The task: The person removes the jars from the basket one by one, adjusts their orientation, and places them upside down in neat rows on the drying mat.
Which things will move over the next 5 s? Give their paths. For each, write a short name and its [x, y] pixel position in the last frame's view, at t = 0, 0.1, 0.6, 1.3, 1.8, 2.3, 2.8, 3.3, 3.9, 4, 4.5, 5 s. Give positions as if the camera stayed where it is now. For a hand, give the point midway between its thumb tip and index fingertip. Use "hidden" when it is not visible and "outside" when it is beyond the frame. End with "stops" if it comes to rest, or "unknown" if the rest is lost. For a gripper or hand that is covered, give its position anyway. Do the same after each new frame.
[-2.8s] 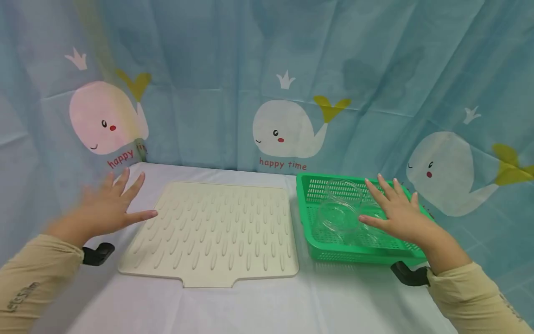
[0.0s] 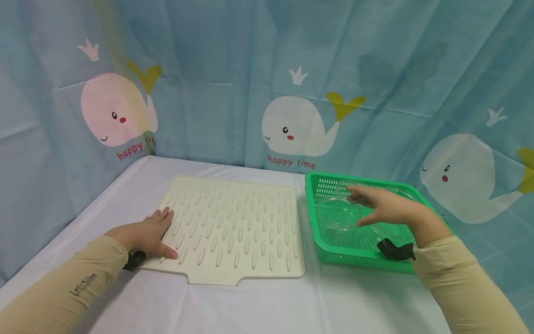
clear plastic jar: [338, 222] [338, 222] [338, 223] [337, 220] [339, 208] [313, 188] [273, 201] [263, 213] [256, 203] [251, 199] [246, 194] [246, 198]
right hand: [346, 207] [347, 211] [346, 220] [340, 211] [343, 203] [309, 187] [267, 202] [254, 218] [277, 189] [279, 186] [270, 193] [271, 190]

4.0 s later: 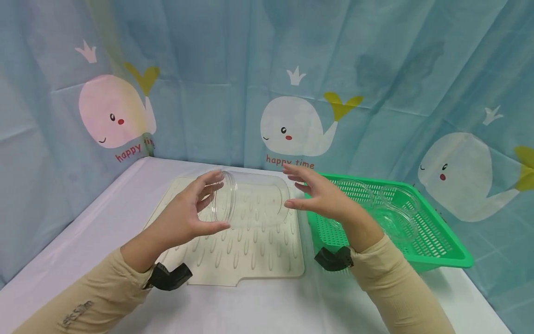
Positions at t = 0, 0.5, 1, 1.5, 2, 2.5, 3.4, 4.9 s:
clear plastic jar: [249, 199] [245, 195] [246, 198] [249, 191] [260, 185] [260, 186] [220, 173] [200, 187]
left hand: [220, 199] [210, 193] [214, 201] [205, 206] [167, 206] [169, 220] unknown
right hand: [278, 186] [269, 193] [269, 190] [272, 183] [279, 180] [276, 181] [232, 168] [196, 173]

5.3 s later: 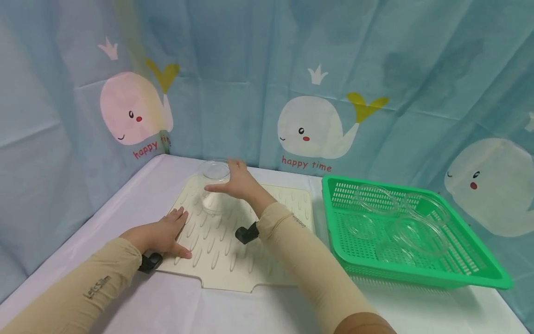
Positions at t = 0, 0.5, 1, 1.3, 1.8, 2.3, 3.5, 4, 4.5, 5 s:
clear plastic jar: [368, 212] [368, 212] [368, 212] [368, 212] [368, 212] [362, 211] [350, 201] [348, 195] [342, 191] [332, 182]
right hand: [211, 171] [238, 159] [312, 153] [353, 164] [370, 192] [364, 196] [352, 191] [347, 182] [340, 179] [326, 174]

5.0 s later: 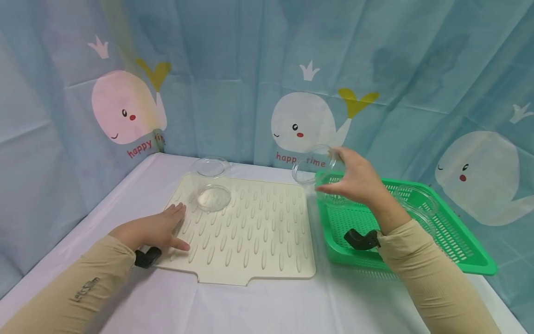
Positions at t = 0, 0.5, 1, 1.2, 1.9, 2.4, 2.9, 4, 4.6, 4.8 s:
clear plastic jar: [322, 176] [293, 182] [269, 196] [265, 202] [266, 198] [262, 190] [267, 195] [277, 187] stops
left hand: [180, 229] [213, 212] [245, 200] [250, 204] [238, 200] [229, 190] [236, 197] [188, 199] [179, 219] [178, 229]
right hand: [318, 169] [285, 183] [259, 201] [255, 208] [286, 186] [287, 193] [285, 194] [293, 183] [290, 180] [289, 178]

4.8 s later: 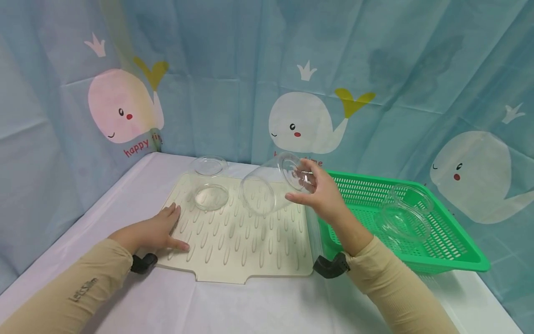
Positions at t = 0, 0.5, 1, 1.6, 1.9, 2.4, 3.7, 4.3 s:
clear plastic jar: [396, 233] [396, 233] [396, 233] [396, 233] [396, 233] [396, 233] [395, 232] [381, 228]
right hand: [288, 178] [284, 164] [271, 167] [267, 174] [267, 174] [271, 172] [381, 201] [379, 202]

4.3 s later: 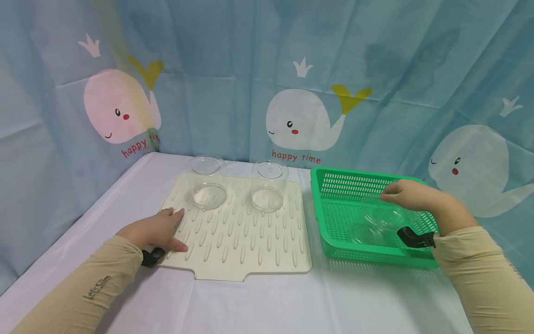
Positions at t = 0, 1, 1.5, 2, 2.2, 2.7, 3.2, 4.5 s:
clear plastic jar: [377, 224] [346, 216] [345, 216] [344, 214] [344, 210] [345, 209] [349, 198] [270, 213]
right hand: [376, 198] [355, 206] [349, 211] [349, 209] [347, 204] [346, 202] [350, 193] [268, 212]

